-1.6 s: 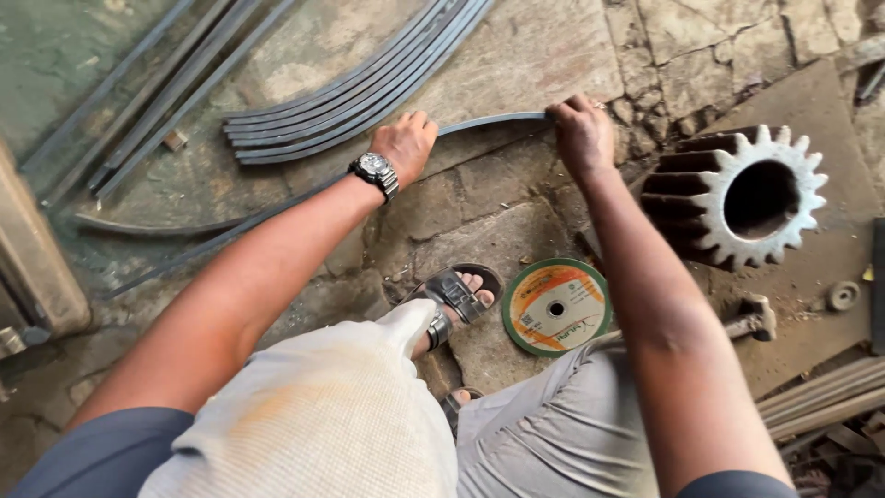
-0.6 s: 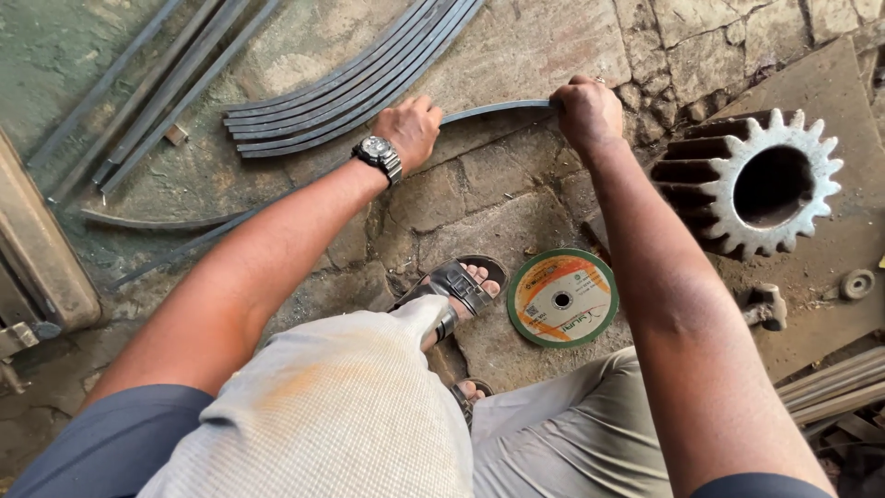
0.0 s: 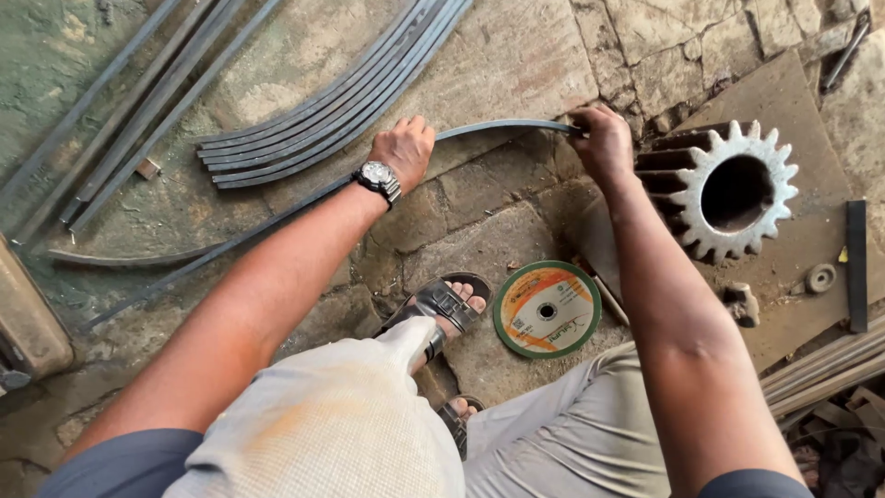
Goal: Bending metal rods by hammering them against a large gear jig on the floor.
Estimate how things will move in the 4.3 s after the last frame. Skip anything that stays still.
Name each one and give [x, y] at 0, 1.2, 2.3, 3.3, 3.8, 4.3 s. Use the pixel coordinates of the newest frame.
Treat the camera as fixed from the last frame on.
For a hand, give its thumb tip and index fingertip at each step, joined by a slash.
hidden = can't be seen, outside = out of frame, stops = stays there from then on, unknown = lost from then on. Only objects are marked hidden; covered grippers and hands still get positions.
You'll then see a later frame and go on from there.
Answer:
long square steel rod with one curved end: [332, 188] [337, 183] [326, 188] [328, 187] [330, 187] [312, 193]
left hand: [418, 140]/[418, 143] [414, 140]/[416, 144] [261, 232]/[252, 230] [259, 235]/[250, 231] [263, 235]/[251, 234] [249, 230]/[241, 234]
right hand: [562, 131]/[564, 115] [477, 124]/[476, 125] [483, 126]/[478, 127] [476, 128]/[476, 133] [482, 157]/[475, 105] [677, 347]/[699, 351]

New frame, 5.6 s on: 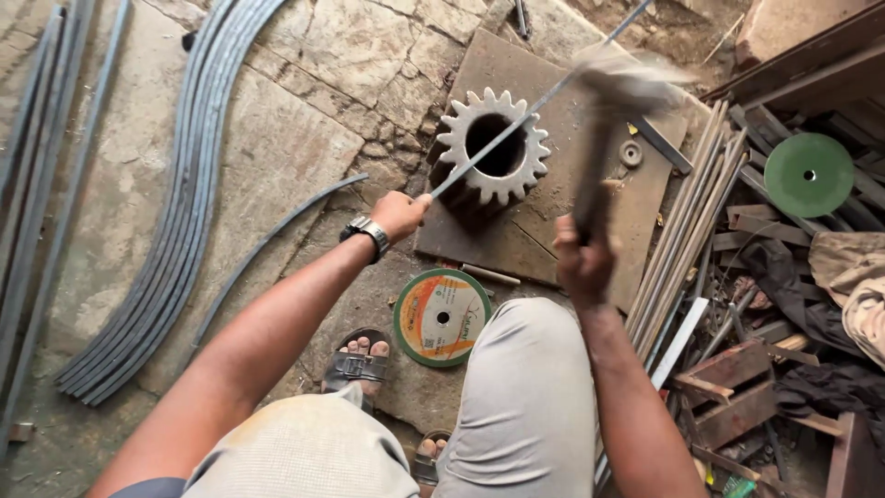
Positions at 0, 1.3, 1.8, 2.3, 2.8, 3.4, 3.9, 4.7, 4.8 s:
long square steel rod with one curved end: [495, 142] [337, 201] [188, 303] [201, 300] [211, 297] [202, 303] [204, 301] stops
metal-handled hammer: [597, 152] [565, 207] [545, 164] stops
left hand: [429, 198]/[418, 222] [294, 265]/[287, 267] [170, 353]/[157, 353] [185, 357]/[170, 354] [211, 318]/[203, 308] [200, 324]/[194, 318] stops
right hand: [566, 220]/[609, 183] [555, 243]/[572, 204] [376, 130]/[368, 114] [359, 132]/[353, 124] [354, 133]/[343, 131] [346, 135]/[344, 136] [328, 146]/[322, 146] stops

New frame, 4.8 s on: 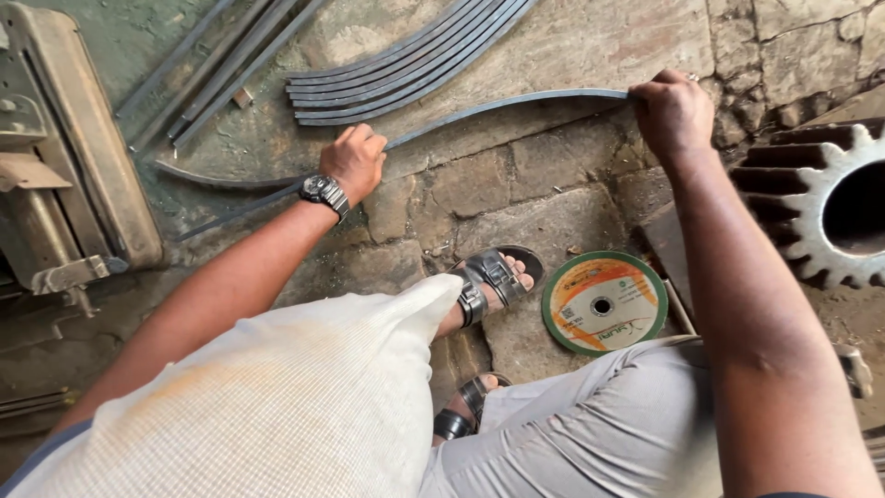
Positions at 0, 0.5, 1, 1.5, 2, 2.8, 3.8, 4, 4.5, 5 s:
long square steel rod with one curved end: [404, 140] [400, 143] [411, 145] [425, 135] [442, 139] [428, 142] [428, 143] [420, 148] [413, 154] [411, 150]
left hand: [382, 156]/[382, 149] [389, 154]/[386, 148] [473, 123]/[469, 124] [478, 124]/[473, 122] [482, 131]/[463, 125] [460, 130]/[470, 121] [455, 132]/[465, 126] [455, 132]/[463, 130] [446, 132]/[454, 134] [454, 143]/[462, 128]
right hand: [633, 91]/[633, 93] [637, 101]/[632, 98] [645, 107]/[633, 103] [663, 116]/[663, 96] [691, 133]/[693, 123] [687, 125]/[689, 118] [694, 116]/[693, 119] [640, 103]/[627, 100] [617, 109]/[612, 102] [627, 115]/[628, 116]

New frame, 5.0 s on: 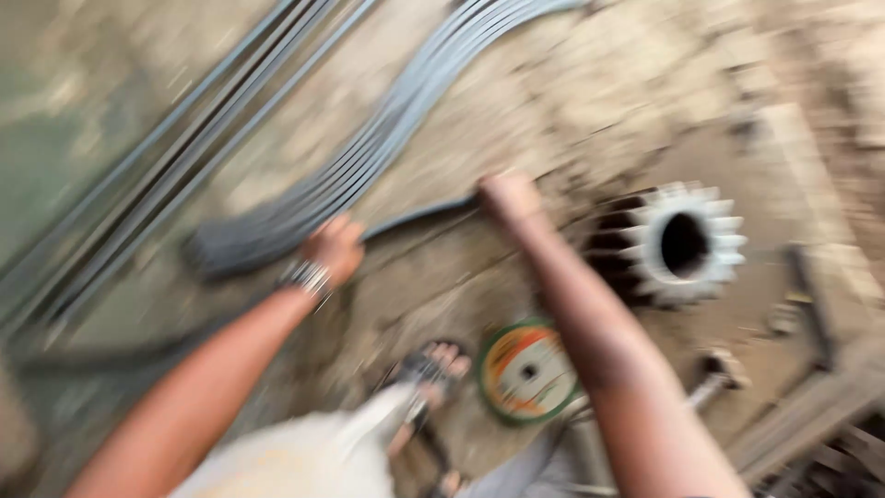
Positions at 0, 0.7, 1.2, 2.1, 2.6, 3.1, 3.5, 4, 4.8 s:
long square steel rod with one curved end: [318, 260] [328, 261] [325, 262] [306, 282] [306, 268] stops
left hand: [357, 245]/[361, 232] [350, 253]/[349, 251] [338, 263]/[338, 249] [321, 270]/[322, 263] [307, 270]/[303, 265] [267, 298]/[261, 294] [267, 294]/[261, 292] [271, 292]/[267, 285] [269, 303]/[275, 296]
right hand: [491, 194]/[492, 194] [475, 210]/[472, 211] [474, 207]/[471, 209] [487, 198]/[486, 198] [467, 190]/[467, 188] stops

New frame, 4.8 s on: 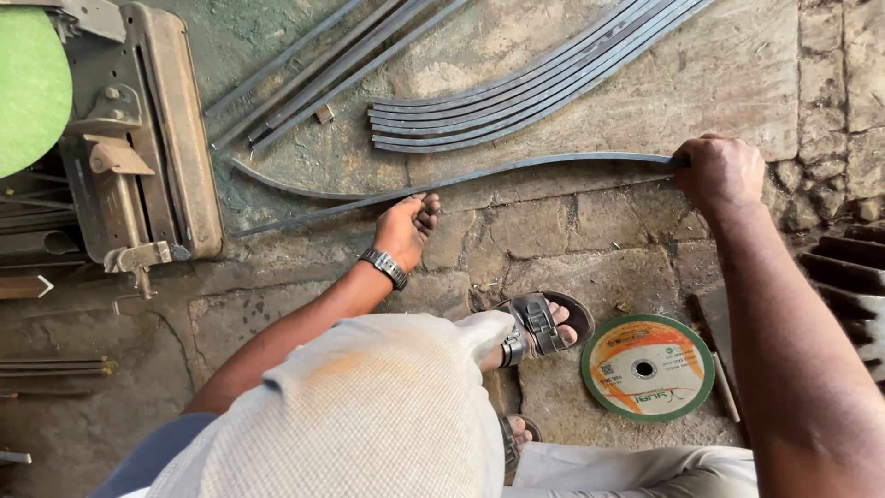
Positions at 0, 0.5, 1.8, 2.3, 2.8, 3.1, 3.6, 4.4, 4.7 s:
long square steel rod with one curved end: [463, 177] [466, 184] outside [786, 129] [831, 247] [860, 265] [875, 270] outside outside
right hand: [675, 169]/[677, 162] [682, 178]/[682, 170] outside outside outside [686, 459]/[705, 473] [717, 463]/[732, 482] [745, 429]/[720, 428] [732, 421]/[710, 424]

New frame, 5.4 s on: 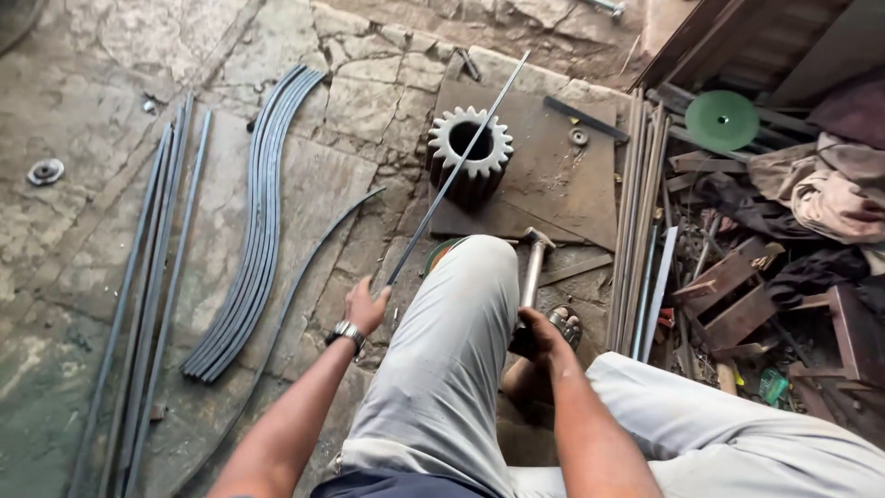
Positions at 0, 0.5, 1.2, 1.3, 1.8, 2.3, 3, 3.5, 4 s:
long square steel rod with one curved end: [454, 174] [464, 178] [467, 174] [466, 175] [459, 178] [441, 177] [438, 200] [442, 201] [416, 217]
metal-handled hammer: [531, 279] [520, 273] [582, 55] [504, 74] [539, 11] [475, 124] [474, 134] [596, 15] [468, 108]
left hand: [388, 288]/[370, 275] [402, 265]/[400, 284] [400, 257]/[396, 276] [399, 258]/[396, 277] [400, 264]/[396, 281] [386, 271]/[385, 290] [383, 289]/[381, 306] [377, 299]/[373, 319] [363, 305]/[360, 327]
right hand: [520, 309]/[520, 322] [519, 300]/[510, 307] [546, 161]/[548, 162] [507, 177]/[519, 187] [545, 150]/[541, 158] [486, 199]/[497, 210] [491, 192]/[505, 198] [562, 109]/[546, 119] [486, 183]/[486, 204]

